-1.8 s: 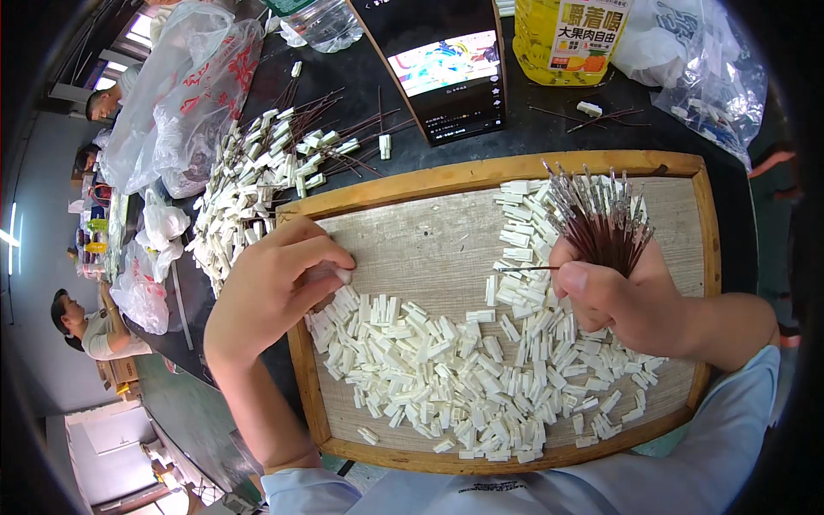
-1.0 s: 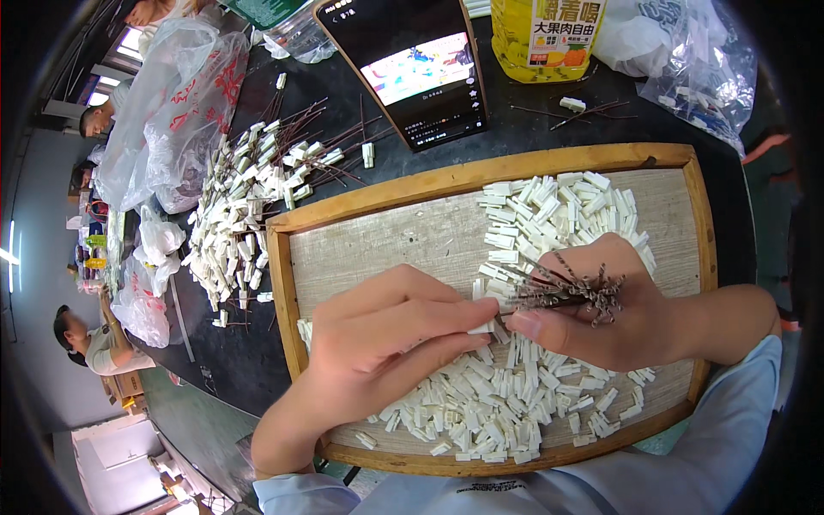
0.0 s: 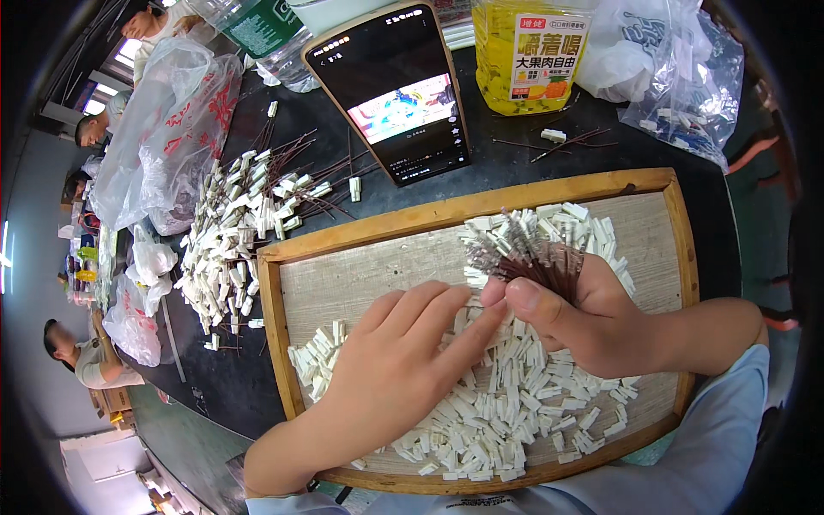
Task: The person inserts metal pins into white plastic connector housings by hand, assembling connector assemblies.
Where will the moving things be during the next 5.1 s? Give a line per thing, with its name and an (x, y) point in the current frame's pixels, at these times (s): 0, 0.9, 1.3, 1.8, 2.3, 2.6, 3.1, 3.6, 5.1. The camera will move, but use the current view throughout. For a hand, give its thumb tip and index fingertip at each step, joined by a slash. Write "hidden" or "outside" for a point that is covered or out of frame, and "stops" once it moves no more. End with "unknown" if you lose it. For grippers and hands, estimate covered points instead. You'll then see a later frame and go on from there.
bundle of brown wires with metal pins: (534, 261) (556, 275) (560, 286) (556, 310) (557, 294) (568, 301) (544, 249) (563, 277) (540, 272)
white connector housing: hidden hidden (454, 308) (415, 293) (446, 318) (471, 337) hidden hidden hidden
left hand: (453, 353)/(497, 307) (443, 333)/(460, 299) (449, 322)/(454, 286) (432, 320)/(424, 275) (436, 334)/(429, 294) (456, 360)/(459, 328) (302, 261)/(303, 232) (399, 297)/(401, 273) (257, 236)/(242, 218)
right hand: (517, 291)/(499, 306) (515, 325)/(512, 314) (513, 318)/(493, 309) (511, 346)/(509, 334) (519, 324)/(501, 316) (511, 347)/(488, 322) (524, 277)/(502, 280) (512, 321)/(509, 314) (504, 318)/(511, 324)

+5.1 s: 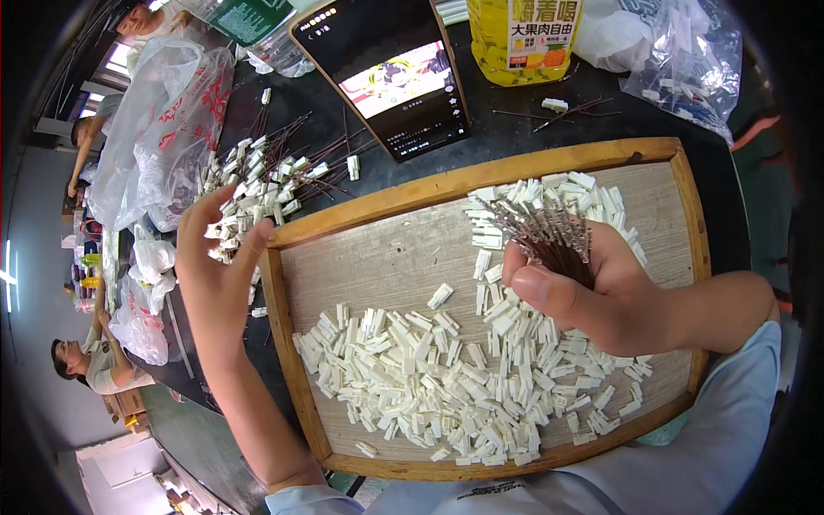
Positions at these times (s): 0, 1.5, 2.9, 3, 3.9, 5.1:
bundle of brown wires with metal pins: (551, 241) (543, 283) (588, 244) (577, 254) (549, 232) (518, 284)
white connector housing: (440, 296) (478, 318) hidden hidden hidden hidden
left hand: (255, 220)/(238, 203) (462, 330)/(476, 301) (449, 306)/(449, 271) (454, 321)/(456, 283) (451, 318)/(478, 270) (459, 331)/(431, 217)
right hand: (515, 291)/(523, 298) (514, 331)/(506, 336) (526, 301)/(525, 303) (523, 306)/(519, 306) (526, 279)/(515, 274) (510, 324)/(517, 319)

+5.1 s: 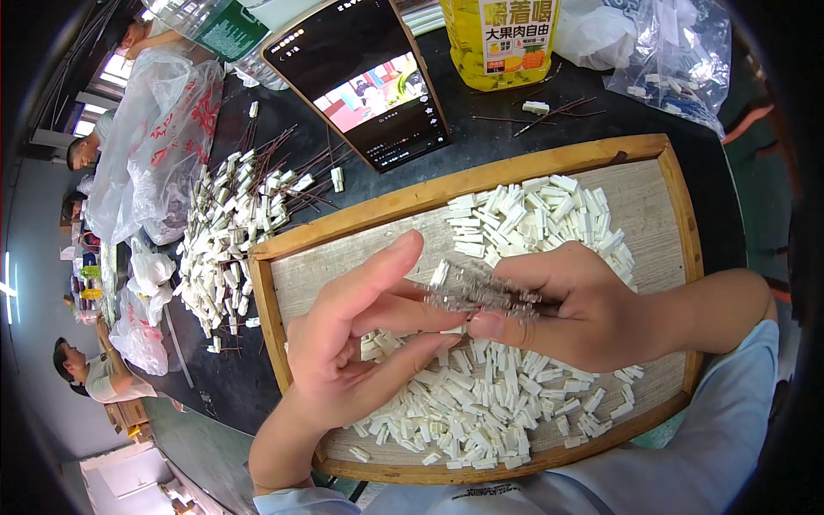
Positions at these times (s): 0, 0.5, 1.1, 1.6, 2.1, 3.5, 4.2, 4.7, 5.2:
bundle of brown wires with metal pins: (496, 292) (491, 292) (522, 250) (526, 240) (536, 240) (549, 238) (557, 243) (541, 255) (574, 209)
white connector housing: (453, 330) (420, 321) (386, 312) hidden hidden hidden hidden hidden hidden
white connector housing: (439, 273) (439, 273) (439, 273) (439, 273) hidden (415, 295) (444, 309) (447, 310) (309, 246)
left hand: (439, 339)/(399, 232) (449, 349)/(452, 295) (388, 327)/(385, 295) (370, 307)/(363, 259) (410, 287)/(425, 248) (421, 321)/(393, 294) (436, 330)/(421, 307) (447, 328)/(438, 290) (316, 259)/(298, 245)
right hand: (487, 332)/(496, 327) (488, 326)/(488, 318) (494, 306)/(491, 303) (504, 272)/(500, 290) (500, 274)/(492, 278) (498, 295)/(501, 267) (500, 304)/(493, 277) (500, 295)/(484, 288) (516, 259)/(520, 243)

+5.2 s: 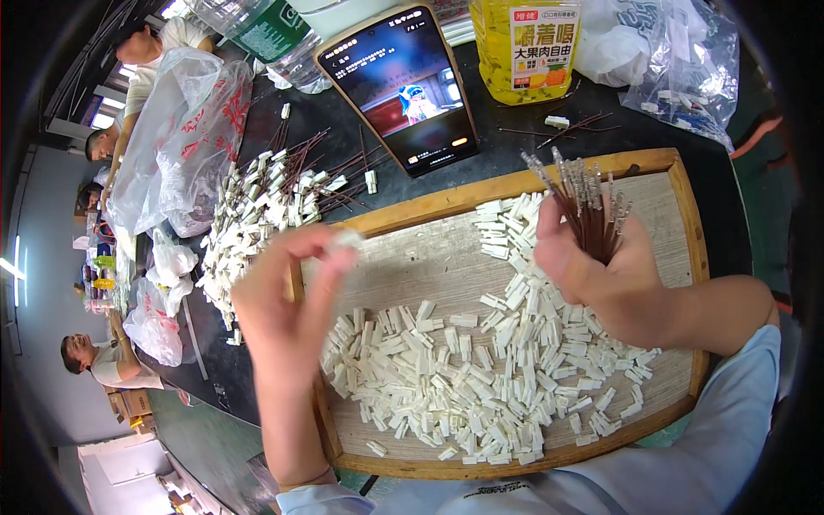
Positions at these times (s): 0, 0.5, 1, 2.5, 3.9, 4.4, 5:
bundle of brown wires with metal pins: (588, 212) (557, 208) (556, 208) (571, 216) (560, 251) (554, 264) (542, 253)
white connector housing: hidden hidden hidden hidden (424, 269) (438, 288) (467, 302)
left hand: (351, 253)/(334, 240) outside outside (472, 283)/(479, 258) (416, 288)/(410, 244) (431, 309)/(424, 269) (453, 322)/(456, 286)
right hand: (537, 256)/(540, 243) (535, 230)/(541, 265) (536, 234)/(527, 267) (534, 261)/(536, 254) (524, 291)/(511, 302) (522, 304)/(502, 300) (517, 297)/(512, 301)

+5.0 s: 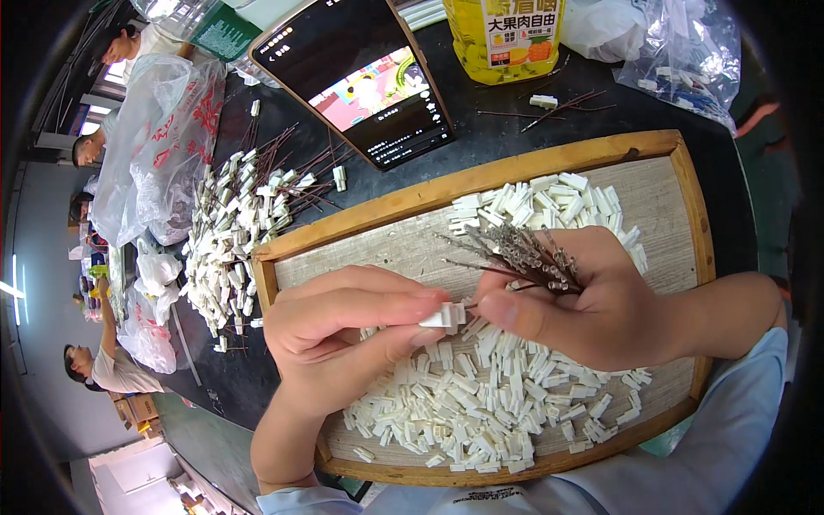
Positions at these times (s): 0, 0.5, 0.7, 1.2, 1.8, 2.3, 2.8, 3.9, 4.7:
bundle of brown wires with metal pins: (528, 259) (562, 243) (549, 251) (547, 253) (537, 270) (590, 204) (561, 239) (544, 199) (550, 196)
white connector housing: (442, 317) (411, 285) (425, 292) (438, 303) (448, 328) (314, 230) hidden hidden hidden
left hand: (428, 337)/(427, 301) (407, 310)/(389, 274) (416, 316)/(402, 277) (427, 323)/(422, 286) (432, 341)/(434, 317) (324, 258)/(309, 226) outside outside outside
right hand: (498, 311)/(494, 312) (515, 286)/(505, 284) (510, 291)/(498, 291) (512, 295)/(504, 305) (497, 315)/(497, 321) (513, 268)/(521, 257) (510, 291)/(521, 296) (525, 235)/(506, 278) (540, 219)/(506, 235)

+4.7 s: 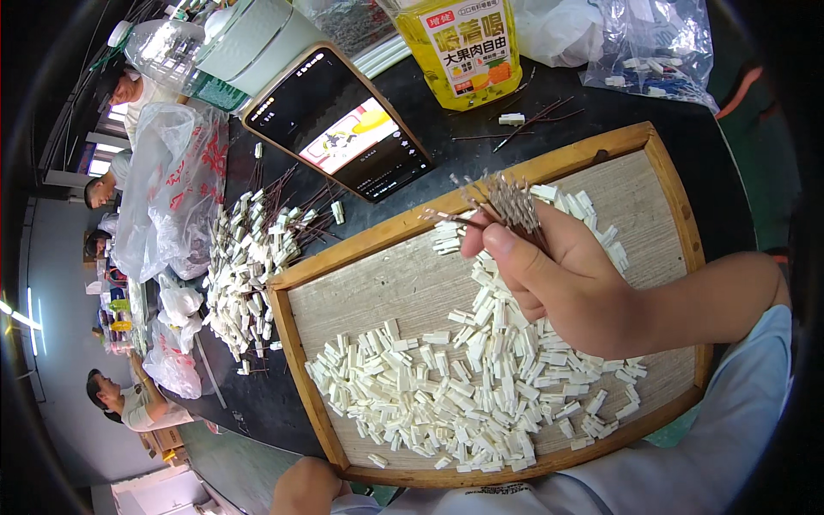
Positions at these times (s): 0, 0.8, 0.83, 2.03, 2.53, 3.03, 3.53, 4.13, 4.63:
bundle of brown wires with metal pins: (506, 212) (523, 214) (528, 210) (523, 228) (516, 228) (512, 230) (514, 236) (511, 237) (510, 229)
white connector housing: hidden hidden hidden (387, 273) (376, 273) hidden hidden (324, 316) hidden
white connector housing: hidden hidden hidden (402, 273) (402, 273) (403, 272) (370, 274) stops
left hand: outside (409, 435)/(425, 414) (424, 352)/(429, 321) (402, 294)/(388, 256) (378, 291)/(371, 271) (382, 286)/(381, 263) (346, 276)/(352, 261) (362, 295)/(359, 278) (333, 279)/(342, 251)
right hand: (496, 235)/(472, 252) (489, 246)/(483, 269) (496, 240)/(488, 260) (483, 263)/(495, 264) (479, 265)/(483, 273) (478, 269)/(485, 277) (475, 280)/(481, 283) (475, 280)/(481, 283) (478, 269)/(485, 277)

